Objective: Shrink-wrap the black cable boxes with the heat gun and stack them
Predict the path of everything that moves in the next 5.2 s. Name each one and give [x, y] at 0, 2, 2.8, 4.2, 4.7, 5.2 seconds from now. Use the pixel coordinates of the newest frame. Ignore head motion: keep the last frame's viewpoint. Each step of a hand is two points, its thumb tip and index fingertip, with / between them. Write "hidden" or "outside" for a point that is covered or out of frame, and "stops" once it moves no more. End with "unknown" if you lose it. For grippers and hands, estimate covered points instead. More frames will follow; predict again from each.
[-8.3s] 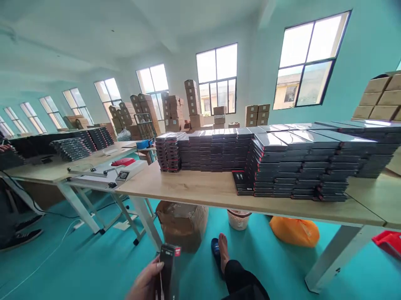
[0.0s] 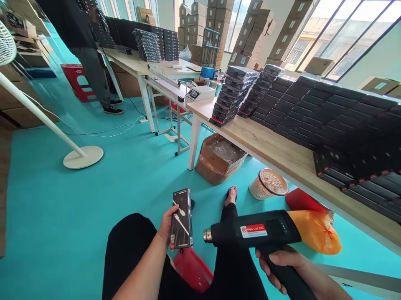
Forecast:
black heat gun: [257, 231] [240, 235] [223, 220] [232, 214] [225, 223] [213, 249]
right hand: [268, 253]/[257, 255] [236, 260]/[230, 257] [225, 244]/[220, 241] [229, 240]/[224, 238] [220, 248]/[221, 256] [220, 267]/[217, 251]

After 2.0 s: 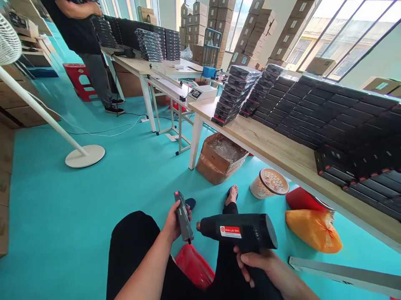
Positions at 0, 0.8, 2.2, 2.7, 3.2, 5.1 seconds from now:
black heat gun: [241, 231] [225, 216] [234, 210] [227, 219] [215, 244] [221, 219]
left hand: [180, 201]/[186, 203] [183, 203]/[192, 207] [187, 203]/[196, 208] [182, 201]/[193, 204] [182, 201]/[192, 203] [186, 204]/[193, 206]
right hand: [238, 255]/[232, 252] [228, 239]/[222, 236] [231, 235]/[226, 234] [222, 243]/[224, 251] [223, 261]/[219, 247] [224, 248]/[227, 253]

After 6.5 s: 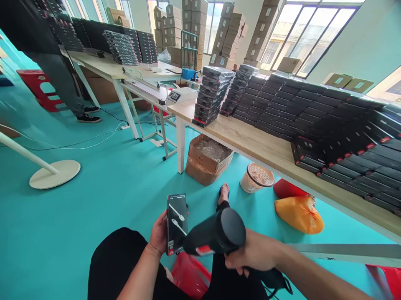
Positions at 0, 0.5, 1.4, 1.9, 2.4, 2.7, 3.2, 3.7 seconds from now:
black heat gun: [214, 234] [217, 224] [216, 221] [201, 223] [224, 213] [232, 219] [220, 234] [218, 208]
black cable box: [177, 223] [177, 222] hidden hidden [165, 212] [162, 216] [167, 218] [178, 229]
right hand: [227, 260]/[229, 257] [226, 259]/[232, 262] [209, 247]/[209, 251] [203, 250]/[202, 245] [219, 233]/[215, 233] [231, 241]/[226, 240] [220, 258]/[214, 255] [213, 229]/[211, 226]

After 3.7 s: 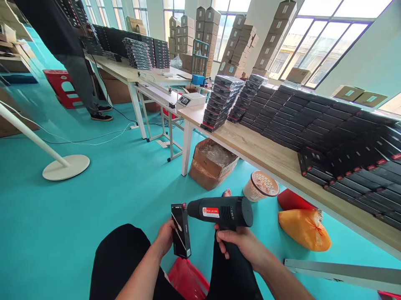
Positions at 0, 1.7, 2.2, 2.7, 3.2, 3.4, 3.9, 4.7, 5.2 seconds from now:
black heat gun: [222, 212] [232, 215] [206, 234] [214, 225] [220, 217] [210, 255] [225, 222] [231, 223] [227, 236]
black cable box: [180, 230] [180, 234] [178, 226] [180, 227] [178, 226] [177, 225] [167, 219] [164, 217] [169, 220]
left hand: [178, 228]/[180, 222] [179, 217]/[189, 221] [175, 215]/[182, 216] [176, 214]/[183, 215] [174, 212]/[185, 213] [173, 211]/[184, 212] [157, 214]/[163, 209] [161, 215]/[165, 208] [165, 218]/[167, 211]
right hand: [217, 232]/[214, 230] [231, 226]/[225, 228] [214, 262]/[215, 261] unknown

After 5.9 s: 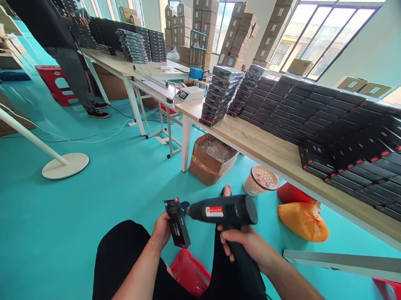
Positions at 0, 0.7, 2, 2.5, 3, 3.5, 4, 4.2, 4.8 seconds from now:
black heat gun: [224, 211] [214, 222] [238, 211] [212, 210] [216, 215] [229, 204] [219, 213] [207, 216] [220, 212]
black cable box: [177, 223] [178, 227] [182, 213] [170, 212] [176, 215] [184, 211] [179, 212] [173, 214] [178, 209]
right hand: [223, 234]/[220, 233] [219, 254]/[217, 246] [236, 231]/[230, 230] [216, 237]/[214, 231] [218, 236]/[216, 233] [221, 228]/[219, 226] [218, 237]/[216, 234] [211, 240]/[209, 233] [223, 233]/[220, 230]

